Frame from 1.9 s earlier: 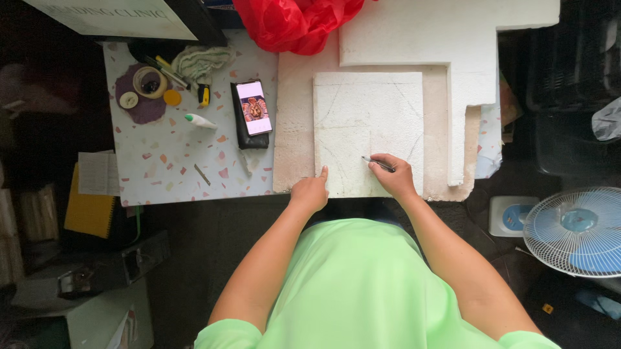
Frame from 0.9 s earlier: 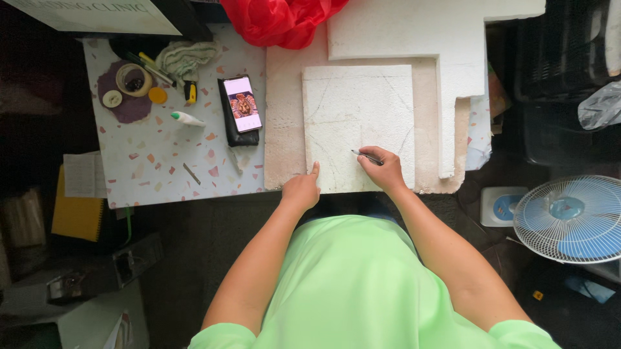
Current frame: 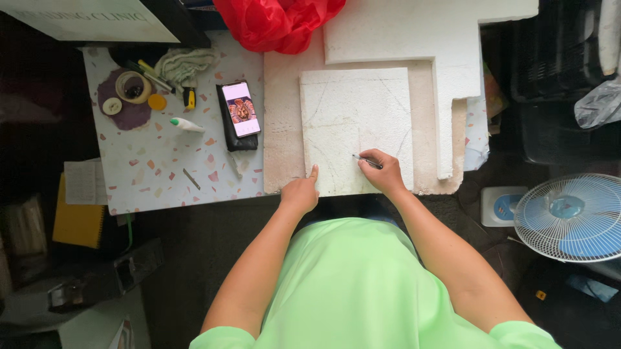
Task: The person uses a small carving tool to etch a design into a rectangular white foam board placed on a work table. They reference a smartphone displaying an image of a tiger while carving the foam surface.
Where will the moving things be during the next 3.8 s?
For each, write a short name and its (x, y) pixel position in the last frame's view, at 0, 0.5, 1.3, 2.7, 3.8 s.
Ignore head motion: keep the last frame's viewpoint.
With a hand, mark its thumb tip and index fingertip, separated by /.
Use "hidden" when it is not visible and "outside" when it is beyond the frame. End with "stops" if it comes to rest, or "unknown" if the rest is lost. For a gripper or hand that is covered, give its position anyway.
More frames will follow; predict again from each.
left hand: (317, 193)/(315, 168) (318, 193)/(315, 168) (317, 193)/(315, 168) (317, 194)/(315, 168) (333, 192)/(324, 169)

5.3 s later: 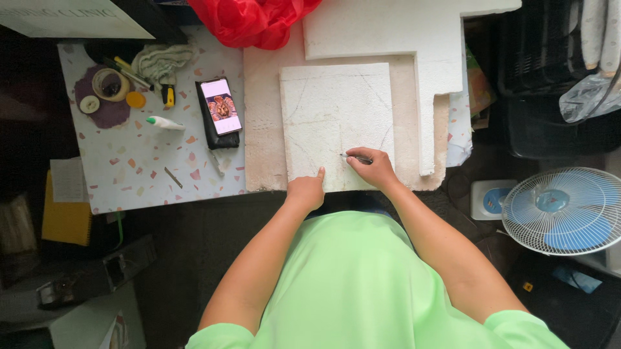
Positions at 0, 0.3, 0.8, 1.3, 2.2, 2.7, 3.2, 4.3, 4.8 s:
small dark pen-like carving tool: (357, 157) (360, 158) (361, 157) (363, 156) (370, 153) (364, 157) (368, 152) (365, 163) (361, 165)
right hand: (349, 159)/(346, 152) (351, 160)/(349, 154) (352, 160)/(350, 153) (354, 158)/(351, 152) (361, 155)/(360, 149) (356, 159)/(353, 152) (358, 154)/(357, 148) (358, 161)/(361, 154) (354, 163)/(357, 156)

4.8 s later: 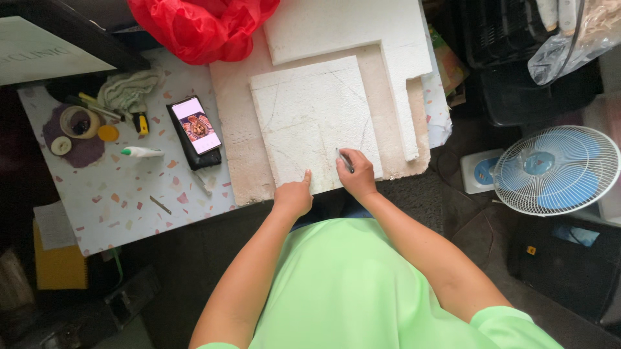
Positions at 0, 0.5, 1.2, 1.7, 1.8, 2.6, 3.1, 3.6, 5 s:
small dark pen-like carving tool: (345, 160) (343, 163) (340, 166) (336, 170) (339, 168) (340, 166) (340, 163) (342, 163) (342, 154)
right hand: (338, 159)/(339, 152) (336, 162)/(337, 154) (334, 166)/(334, 157) (330, 171)/(330, 162) (332, 169)/(332, 159) (332, 167)/(332, 160) (333, 167)/(332, 159) (334, 166)/(332, 158) (336, 159)/(332, 152)

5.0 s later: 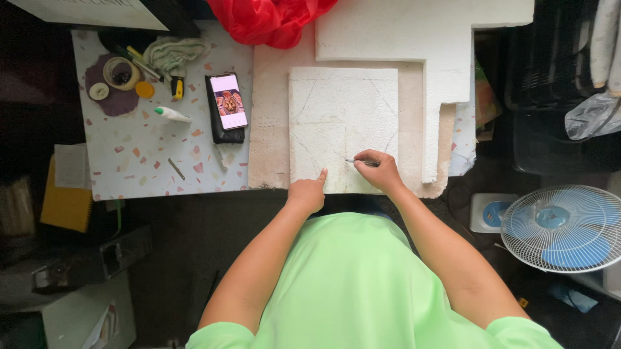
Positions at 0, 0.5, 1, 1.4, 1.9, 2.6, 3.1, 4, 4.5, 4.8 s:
small dark pen-like carving tool: (363, 161) (370, 157) (367, 167) (364, 170) (350, 174) (340, 170) stops
right hand: (356, 164)/(354, 157) (362, 159)/(361, 153) (360, 167)/(361, 160) (358, 171)/(359, 163) (342, 176)/(344, 166) (333, 172)/(334, 163) (333, 172)/(334, 164) (333, 173)/(334, 164) stops

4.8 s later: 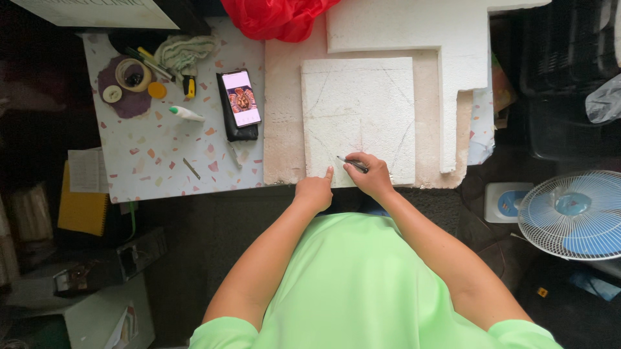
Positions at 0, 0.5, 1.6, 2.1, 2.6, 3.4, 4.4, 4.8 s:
small dark pen-like carving tool: (353, 164) (353, 165) (351, 163) (351, 164) (352, 164) (352, 164) (376, 152) (382, 143)
right hand: (345, 166)/(346, 158) (346, 169)/(345, 161) (344, 166)/(343, 158) (344, 166)/(344, 158) (344, 166)/(343, 158) (344, 166)/(344, 159) (368, 152)/(371, 143) (377, 142)/(378, 136)

